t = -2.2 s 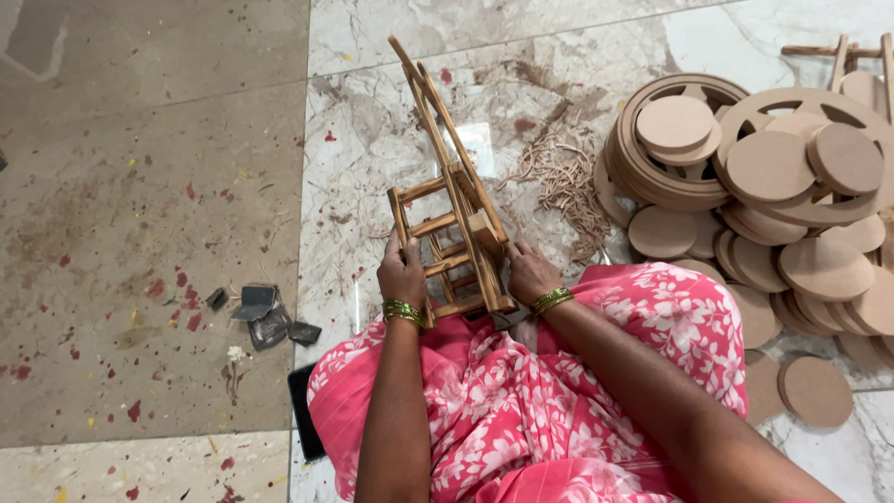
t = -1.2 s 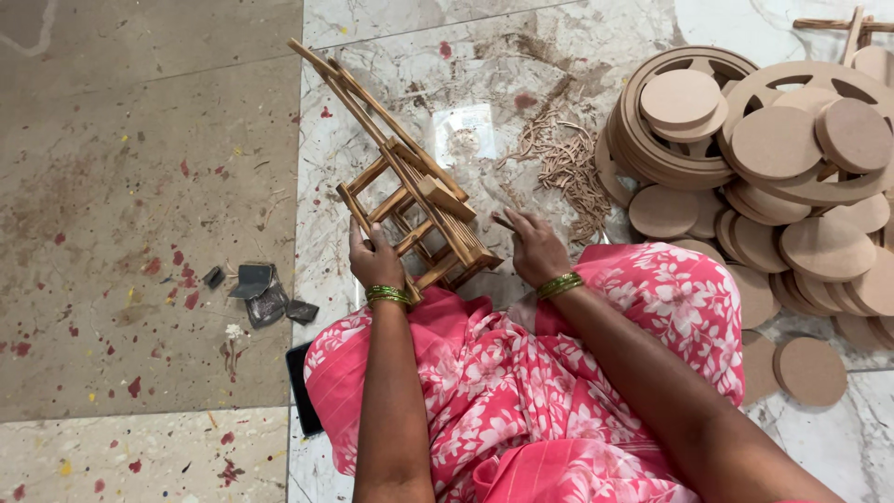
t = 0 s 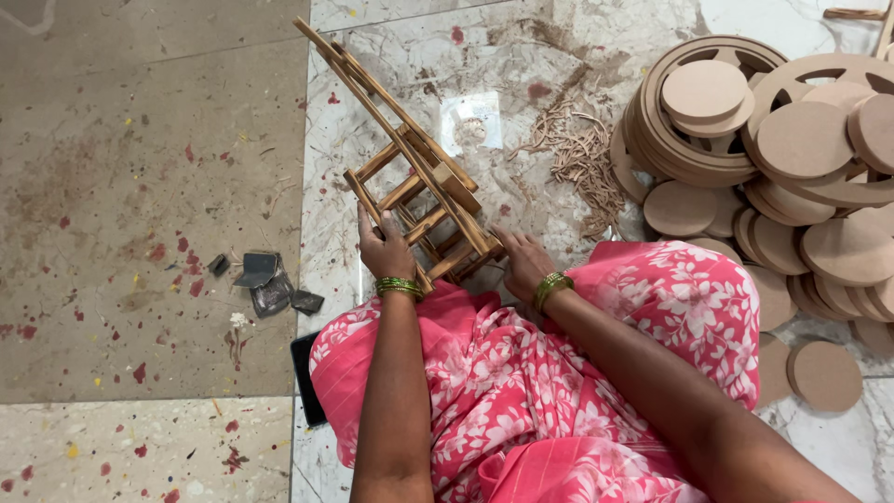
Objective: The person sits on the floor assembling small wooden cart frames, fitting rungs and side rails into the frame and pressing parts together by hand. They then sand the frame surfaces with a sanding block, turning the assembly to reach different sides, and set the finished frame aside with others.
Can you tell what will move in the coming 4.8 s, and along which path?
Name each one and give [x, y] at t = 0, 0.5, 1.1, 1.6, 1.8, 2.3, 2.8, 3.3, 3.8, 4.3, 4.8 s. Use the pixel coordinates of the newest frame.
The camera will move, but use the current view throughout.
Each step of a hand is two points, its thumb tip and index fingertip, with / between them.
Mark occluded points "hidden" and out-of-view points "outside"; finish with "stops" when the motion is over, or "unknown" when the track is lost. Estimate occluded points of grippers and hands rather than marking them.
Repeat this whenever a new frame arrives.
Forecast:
wooden cart frame: [420, 200] [422, 197] [417, 191] [424, 180] [430, 183] [443, 190] stops
dark sanding block: [493, 236] [492, 229] [497, 222] [501, 214] [505, 213] [548, 215] [528, 208] [494, 219] [486, 226] [486, 223] [505, 212]
left hand: [385, 213]/[359, 201] [389, 213]/[363, 204] [501, 256]/[472, 206] [474, 232]/[404, 201] [477, 233]/[415, 197] [454, 227]/[437, 231] [450, 227]/[452, 249] [469, 234]/[474, 260] [467, 232]/[476, 258] [463, 234]/[475, 265] [459, 236]/[473, 261]
right hand: [514, 262]/[498, 224] [512, 264]/[495, 221] [503, 267]/[508, 248] [522, 242]/[509, 207] [539, 229]/[507, 206] [570, 239]/[539, 201] [552, 234]/[521, 196] [540, 233]/[497, 216] [530, 238]/[486, 229] [532, 240]/[491, 221] [542, 226]/[499, 208]

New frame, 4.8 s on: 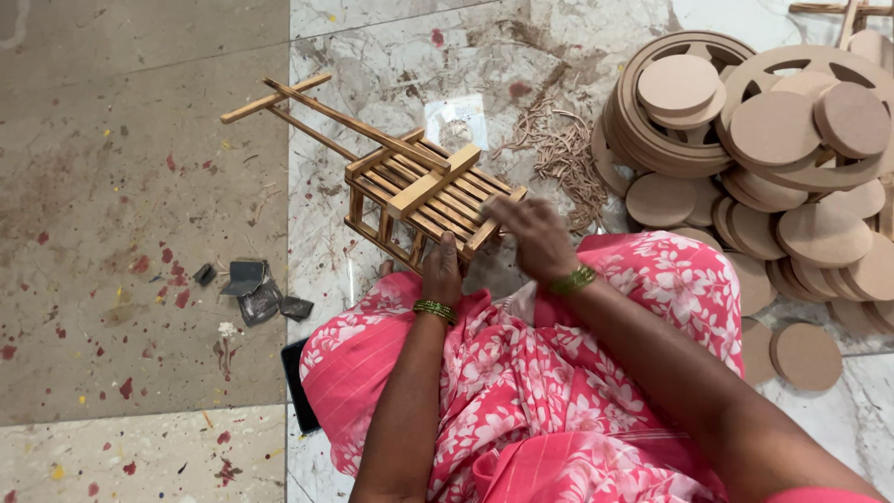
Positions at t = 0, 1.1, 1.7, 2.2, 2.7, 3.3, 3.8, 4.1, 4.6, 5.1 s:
wooden cart frame: [423, 193] [422, 192] [424, 193] [423, 194] [423, 194] [418, 182] [443, 160] [408, 160] [397, 161] [476, 176]
dark sanding block: [490, 211] [513, 196] [470, 229] [471, 228] [486, 215] [565, 171] [582, 172] [570, 166] [570, 167] [600, 185]
left hand: [446, 236]/[461, 261] [445, 233]/[453, 259] [445, 236]/[458, 259] [445, 236]/[458, 263] [446, 237]/[459, 260] [416, 234]/[449, 245] [394, 235]/[455, 220] [335, 244]/[383, 219] [348, 245]/[387, 224] [432, 269]/[488, 251]
right hand: [528, 224]/[484, 207] [540, 223]/[508, 188] [514, 241]/[473, 228] [515, 240]/[478, 225] [531, 232]/[484, 214] [563, 189]/[576, 151] [570, 174]/[583, 146] [564, 176]/[576, 148] [572, 177]/[577, 152] [590, 231]/[604, 171]

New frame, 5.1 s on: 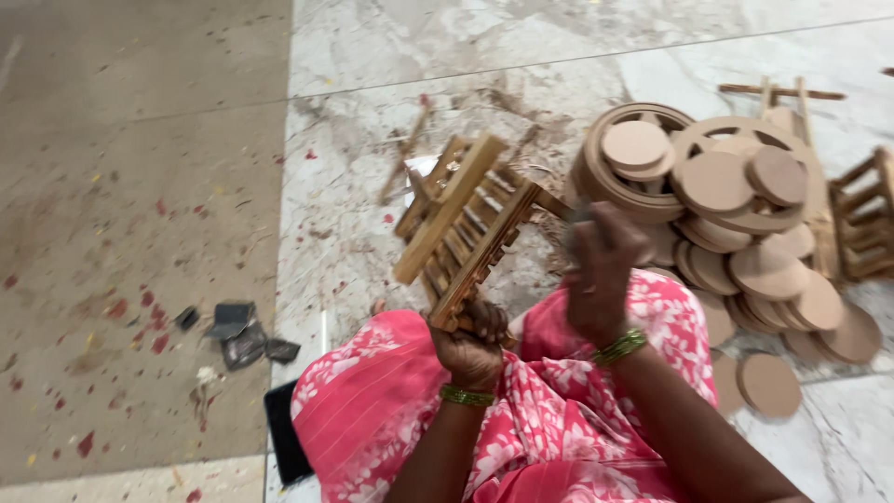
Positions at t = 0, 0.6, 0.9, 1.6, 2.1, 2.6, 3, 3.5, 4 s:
wooden cart frame: [464, 224] [429, 254] [431, 259] [421, 245] [440, 240] [438, 229] [435, 211] [458, 214] [437, 246]
dark sanding block: [577, 231] [500, 237] [486, 261] [492, 289] [514, 288] [548, 251] [556, 237] [601, 178] [544, 227]
left hand: [423, 310]/[475, 293] [468, 306]/[482, 302] [472, 302]/[491, 308] [439, 257]/[441, 266] [483, 202]/[490, 181] [457, 345]/[330, 331] [401, 242]/[304, 208] [469, 258]/[400, 195] [463, 285]/[478, 261]
right hand: [571, 271]/[579, 219] [506, 269]/[505, 232] [503, 287]/[497, 254] [495, 293]/[478, 268] [533, 282]/[504, 240] [571, 253]/[521, 224] [574, 233]/[529, 205] [603, 203]/[598, 156] [546, 240]/[542, 220]

